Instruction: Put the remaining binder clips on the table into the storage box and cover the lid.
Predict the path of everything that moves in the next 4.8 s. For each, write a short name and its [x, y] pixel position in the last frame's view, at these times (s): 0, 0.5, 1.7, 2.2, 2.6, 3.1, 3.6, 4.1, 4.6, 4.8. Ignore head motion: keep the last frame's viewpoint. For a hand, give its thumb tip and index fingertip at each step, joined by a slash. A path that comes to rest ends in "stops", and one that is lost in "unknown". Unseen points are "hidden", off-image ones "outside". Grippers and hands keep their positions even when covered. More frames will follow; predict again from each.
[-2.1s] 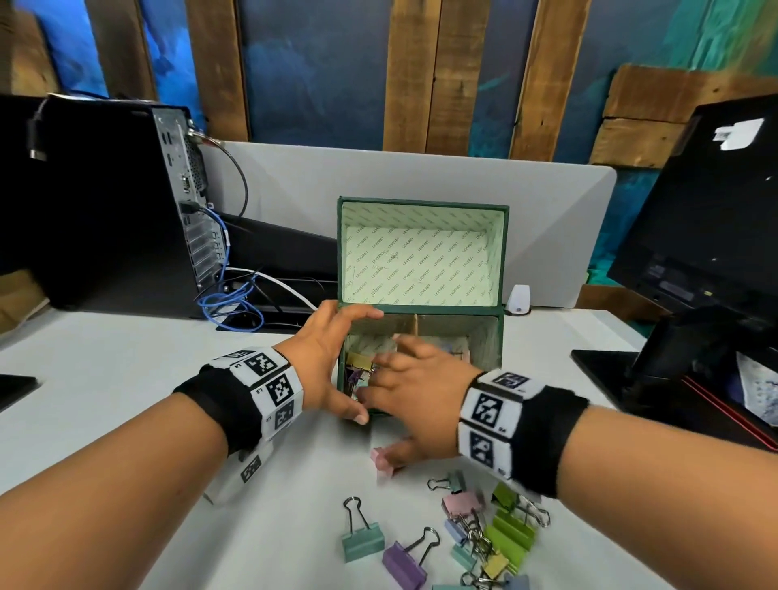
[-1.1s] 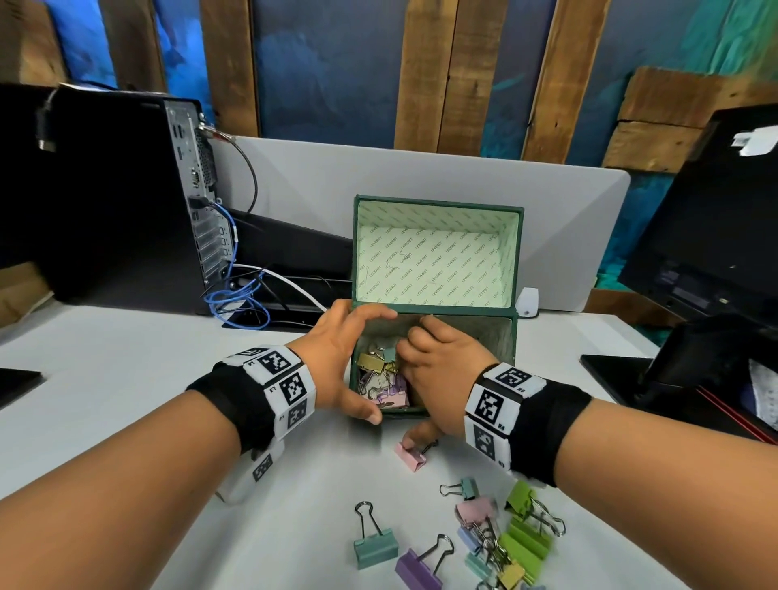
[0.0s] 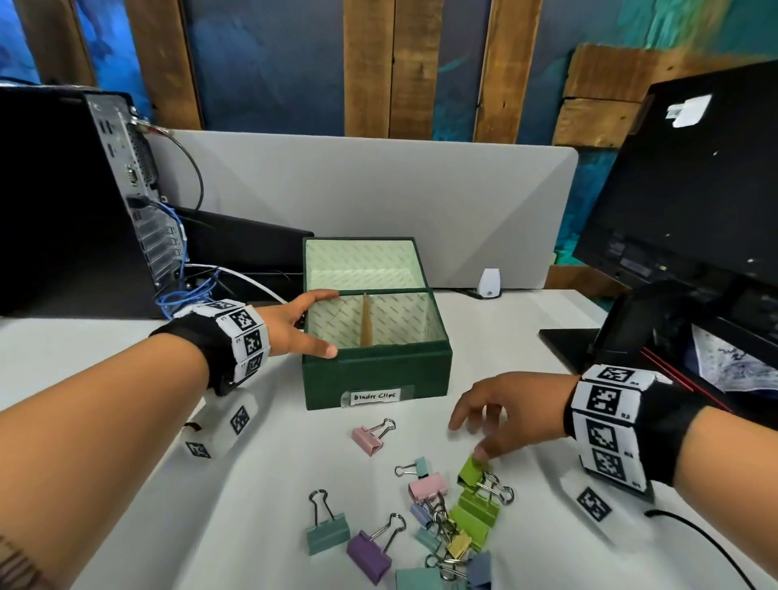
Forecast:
pink binder clip: [367, 439] [367, 439] hidden [322, 305] [339, 300] hidden hidden hidden hidden hidden
lime green binder clip: [472, 472] [462, 448] [376, 297] hidden hidden hidden hidden hidden hidden hidden
lime green binder clip: [479, 507] [479, 507] [397, 284] hidden hidden hidden hidden hidden hidden hidden
pink binder clip: [427, 487] [427, 487] [427, 487] [427, 487] [417, 484] [410, 462] [427, 458] [428, 415] [368, 295] hidden
teal binder clip: [327, 533] [327, 533] [327, 533] [327, 533] [327, 533] [327, 533] [337, 538] [340, 507] [310, 295] [321, 287]
left hand: [347, 364]/[346, 297] [391, 454]/[411, 410] [359, 447]/[375, 432] [328, 311]/[334, 303] [352, 309]/[357, 304] [355, 399]/[371, 386] [329, 555]/[372, 512] [344, 534]/[362, 491] [319, 320]/[317, 286] [331, 307]/[326, 276]
right hand: [466, 454]/[445, 430] [465, 470]/[449, 451] [377, 316]/[374, 285] [399, 366]/[386, 364] [425, 492]/[379, 485] [402, 466]/[385, 452] [428, 487]/[403, 462] [426, 428]/[418, 423] [356, 314]/[347, 289] [359, 326]/[347, 293]

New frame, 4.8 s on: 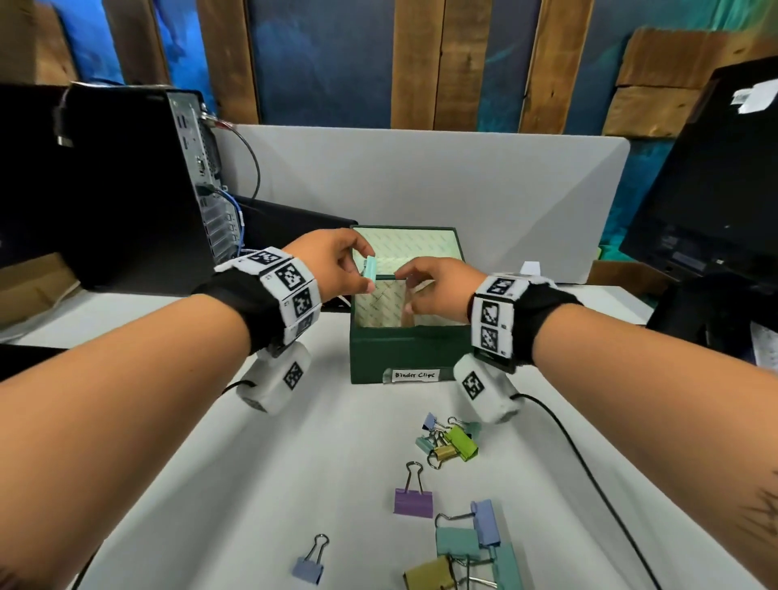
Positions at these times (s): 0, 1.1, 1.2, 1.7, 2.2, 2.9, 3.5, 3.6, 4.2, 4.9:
lime green binder clip: [461, 442] [492, 408] [486, 389] [388, 311] hidden hidden hidden hidden hidden hidden
purple binder clip: [413, 502] [417, 495] [410, 486] [361, 290] [380, 305] hidden hidden hidden hidden hidden
large lavender binder clip: [485, 522] [485, 522] [485, 522] [485, 522] [485, 522] [503, 520] [523, 466] [523, 467] [522, 467] [500, 402]
large teal binder clip: [457, 541] [457, 541] [457, 541] [457, 541] [457, 541] [450, 526] [412, 457] [412, 456] [404, 450] [378, 386]
large teal binder clip: [507, 568] [507, 568] [507, 568] [507, 568] [507, 568] [500, 536] [509, 474] [510, 473] [498, 442] [485, 407]
large yellow binder clip: [429, 575] [429, 575] [429, 575] [429, 575] [429, 575] [434, 574] [392, 479] [392, 479] [365, 484] [352, 419]
left hand: [378, 287]/[374, 259] [411, 503]/[443, 488] [403, 495]/[432, 482] [371, 300]/[381, 282] [386, 309]/[393, 290] outside/[497, 545] [411, 506]/[436, 441] [410, 508]/[439, 443] [391, 496]/[419, 453] [377, 419]/[393, 405]
right hand: [403, 307]/[391, 276] [497, 434]/[475, 405] [492, 415]/[465, 388] [408, 300]/[386, 273] [469, 457]/[445, 440] [496, 582]/[440, 482] [495, 504]/[476, 466] [502, 500]/[483, 470] [504, 499]/[487, 462] [465, 436]/[466, 421]

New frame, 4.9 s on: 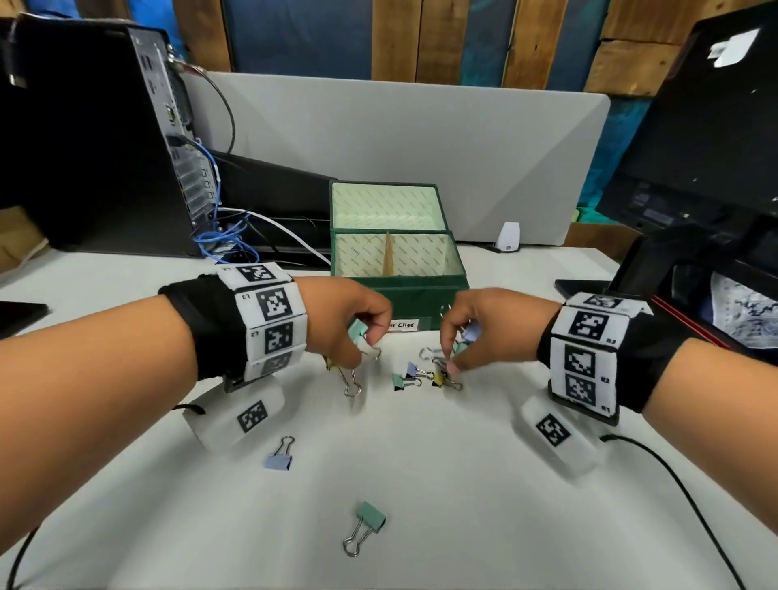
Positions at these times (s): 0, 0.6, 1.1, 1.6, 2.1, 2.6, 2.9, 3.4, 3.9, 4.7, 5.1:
small teal binder clip: [399, 382] [399, 382] [399, 382] [399, 382] [397, 388] [420, 392] [430, 388] [434, 369] hidden hidden hidden
small lavender binder clip: [412, 370] [412, 370] [412, 370] [412, 370] [412, 370] [412, 370] [412, 370] [412, 370] [412, 370] [454, 363] hidden
small yellow binder clip: [439, 378] [439, 378] [439, 378] [439, 378] [426, 403] hidden hidden hidden hidden hidden hidden
large lavender binder clip: [470, 331] [361, 266] hidden hidden hidden hidden hidden hidden hidden hidden hidden
large teal binder clip: [357, 331] [319, 209] hidden hidden hidden hidden hidden hidden hidden hidden hidden
large yellow binder clip: [333, 361] [318, 245] hidden hidden hidden hidden hidden hidden hidden hidden hidden
medium teal binder clip: [371, 516] [371, 516] [371, 516] [371, 516] [375, 521] [366, 429] [358, 414] [358, 380] [357, 347] hidden hidden
left hand: [356, 358]/[371, 343] [332, 232]/[334, 213] [381, 247]/[374, 233] [301, 490]/[317, 427] [384, 529]/[391, 463] [367, 446]/[384, 428] [359, 423]/[374, 414] [350, 421]/[360, 407] [364, 362]/[379, 355] [425, 247]/[431, 226] [346, 278]/[338, 231]
right hand: [440, 372]/[441, 359] [370, 265]/[358, 247] [437, 321]/[428, 317] [436, 406]/[391, 362] [422, 414]/[376, 371] [426, 405]/[399, 392] [439, 398]/[413, 388] [436, 378]/[418, 378] [415, 226]/[399, 222] [451, 389]/[437, 384] [443, 321]/[437, 318]

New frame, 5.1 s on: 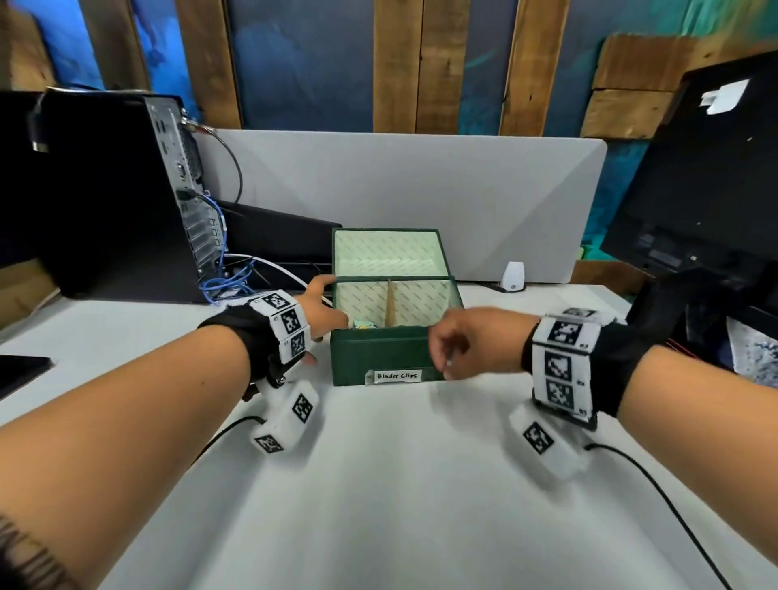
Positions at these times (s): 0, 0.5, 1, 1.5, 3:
green storage box with lid: [396, 331] [393, 345] [387, 371] [385, 376] [382, 312]
left hand: [346, 328]/[339, 280] [331, 339]/[332, 289] [313, 366]/[327, 309] [271, 266]/[295, 280] [332, 282]/[319, 270]
right hand: [446, 376]/[439, 373] [407, 318]/[399, 295] [442, 280]/[436, 310] [456, 208]/[439, 211] [411, 318]/[412, 271]

